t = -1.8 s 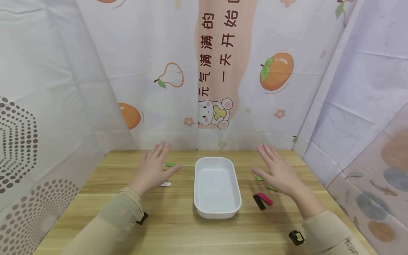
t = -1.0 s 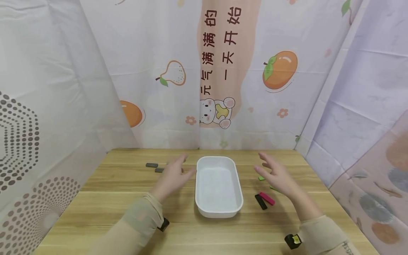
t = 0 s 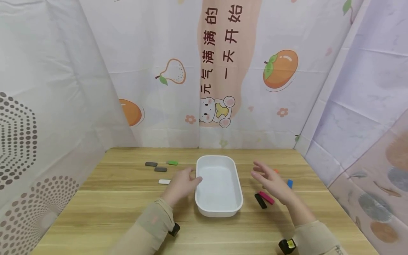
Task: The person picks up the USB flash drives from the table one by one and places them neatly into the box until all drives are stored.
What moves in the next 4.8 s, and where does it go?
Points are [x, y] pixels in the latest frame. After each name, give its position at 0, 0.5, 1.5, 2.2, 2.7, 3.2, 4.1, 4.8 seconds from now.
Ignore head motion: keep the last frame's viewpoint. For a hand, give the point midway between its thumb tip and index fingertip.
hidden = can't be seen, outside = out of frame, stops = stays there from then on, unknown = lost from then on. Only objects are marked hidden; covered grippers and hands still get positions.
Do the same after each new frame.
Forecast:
right hand: [253, 169] [251, 170] [257, 167] [266, 180] [267, 195] [267, 200] stops

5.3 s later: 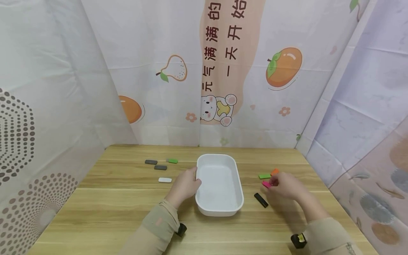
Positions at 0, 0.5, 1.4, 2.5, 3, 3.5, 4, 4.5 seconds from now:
pink USB flash drive: [268, 186] [265, 175] [248, 161] [216, 154] [212, 156] [207, 159] [207, 163] [207, 166]
right hand: [269, 190] [266, 180] [248, 165] [216, 157] [211, 160] [207, 162] [207, 167] [206, 170]

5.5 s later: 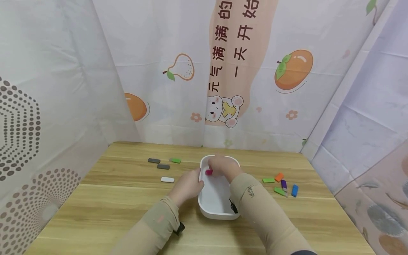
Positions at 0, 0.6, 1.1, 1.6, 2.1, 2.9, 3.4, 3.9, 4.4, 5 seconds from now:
right hand: [208, 175] [209, 174] [213, 167] [217, 158] [227, 152] [241, 151] [249, 150] [258, 152] [266, 160] [271, 169]

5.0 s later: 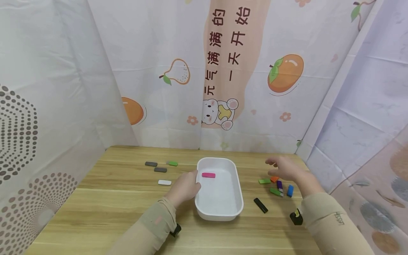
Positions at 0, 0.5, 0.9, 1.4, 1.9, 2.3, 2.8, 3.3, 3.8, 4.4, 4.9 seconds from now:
green USB flash drive: [265, 181] [265, 181] [265, 181] [262, 181] [263, 181] [263, 181] [263, 181] [261, 181] [261, 174] [265, 165] [264, 164]
right hand: [266, 169] [266, 174] [263, 177] [263, 182] [262, 184] [263, 185] [264, 185] [262, 184] [262, 178] [266, 170] [265, 169]

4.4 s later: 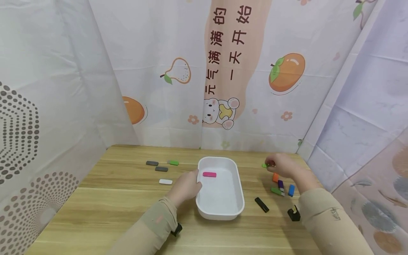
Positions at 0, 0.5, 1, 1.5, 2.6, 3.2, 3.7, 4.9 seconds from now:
green USB flash drive: [266, 165] [265, 164] [261, 163] [252, 161] [233, 155] [223, 154] [216, 160] [206, 171]
right hand: [267, 170] [266, 168] [260, 166] [252, 164] [232, 159] [222, 158] [215, 164] [205, 176]

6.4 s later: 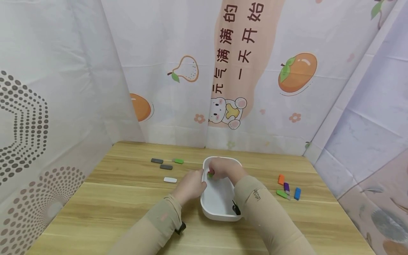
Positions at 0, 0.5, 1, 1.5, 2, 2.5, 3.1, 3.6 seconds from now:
right hand: [210, 179] [213, 179] [217, 179] [216, 178] [215, 173] [227, 154] [251, 154] [268, 158]

